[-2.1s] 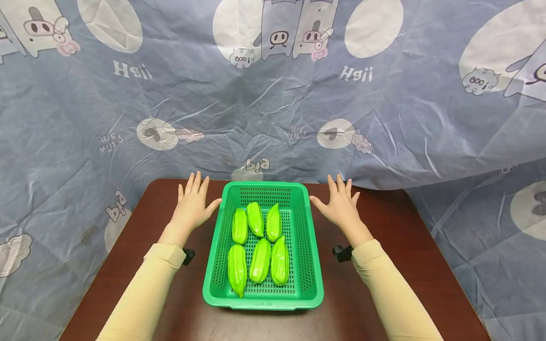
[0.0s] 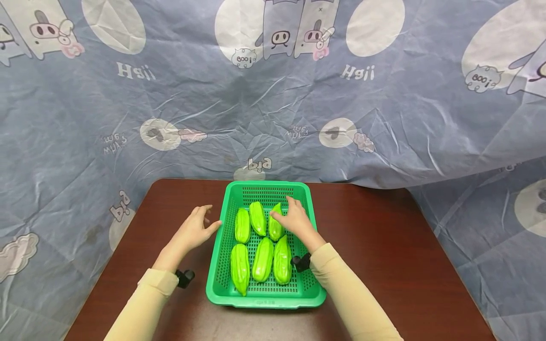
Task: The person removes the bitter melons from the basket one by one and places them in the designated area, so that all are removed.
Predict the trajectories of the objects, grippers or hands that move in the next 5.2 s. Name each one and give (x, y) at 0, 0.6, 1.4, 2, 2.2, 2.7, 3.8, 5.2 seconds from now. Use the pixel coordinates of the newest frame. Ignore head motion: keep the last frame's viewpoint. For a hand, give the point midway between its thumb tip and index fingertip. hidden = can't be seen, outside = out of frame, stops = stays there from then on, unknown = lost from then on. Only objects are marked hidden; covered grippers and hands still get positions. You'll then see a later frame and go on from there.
green bitter melon: (275, 224) (275, 224) (275, 221) (276, 221) (279, 217) (290, 200) (340, 220) (339, 229)
left hand: (222, 214) (224, 219) (226, 226) stops
right hand: (285, 204) (284, 209) (283, 217) (285, 216) (287, 213) (299, 196) (350, 218) (344, 199)

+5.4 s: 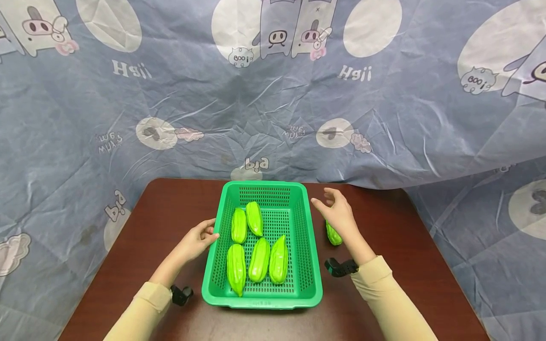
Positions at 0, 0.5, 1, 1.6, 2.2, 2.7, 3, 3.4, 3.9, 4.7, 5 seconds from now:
green bitter melon: (278, 261) (278, 261) (278, 261) (278, 262) (278, 238) (310, 200) (336, 196) (354, 214) (351, 222) (345, 226) (345, 226)
right hand: (326, 195) (289, 219) (285, 248) (281, 258) (282, 228) (318, 191) (346, 192) (364, 210) (361, 218) (356, 222) (356, 221)

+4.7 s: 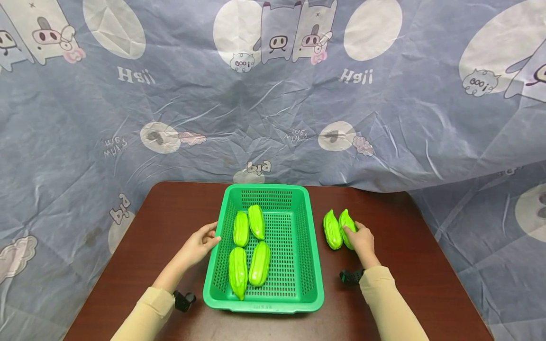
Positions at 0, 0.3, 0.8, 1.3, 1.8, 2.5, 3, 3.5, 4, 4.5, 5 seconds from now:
green bitter melon: (259, 263) (259, 263) (259, 263) (259, 263) (259, 263) (258, 264) (260, 264) (263, 258) (284, 223) (334, 204) (362, 220)
right hand: (358, 225) (358, 224) (352, 203) (313, 197) (275, 222) (266, 247) (266, 252) (267, 246) (291, 210) (345, 195) (372, 212)

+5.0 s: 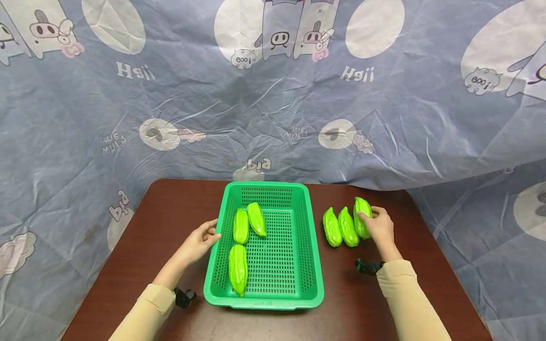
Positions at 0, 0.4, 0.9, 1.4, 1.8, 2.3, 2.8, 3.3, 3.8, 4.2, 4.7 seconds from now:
green bitter melon: (257, 219) (257, 219) (257, 219) (257, 219) (257, 219) (257, 219) (257, 219) (256, 219) (256, 217) (257, 217) (263, 207)
right hand: (372, 210) (373, 218) (374, 221) (374, 211) (342, 194) (292, 195) (269, 211) (266, 219) (264, 220) (265, 221) (273, 211)

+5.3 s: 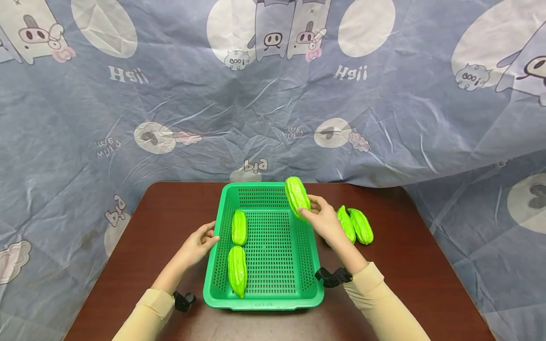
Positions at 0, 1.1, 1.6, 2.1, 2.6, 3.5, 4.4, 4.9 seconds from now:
green bitter melon: (298, 198) (336, 263) (334, 269) (327, 270) stops
right hand: (309, 202) (347, 268) (345, 276) (343, 273) (343, 259) (307, 219) (249, 228) (245, 242)

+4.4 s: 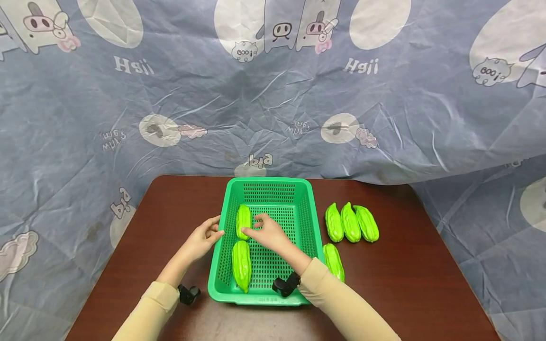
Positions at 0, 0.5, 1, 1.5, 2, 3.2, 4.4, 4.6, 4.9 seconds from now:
green bitter melon: (241, 265) (241, 265) (242, 266) (241, 265) (244, 264) (291, 214) (352, 233) (354, 243) (355, 255)
right hand: (254, 224) (250, 238) (246, 255) (245, 257) (246, 255) (299, 199) (362, 218) (363, 226) (363, 238)

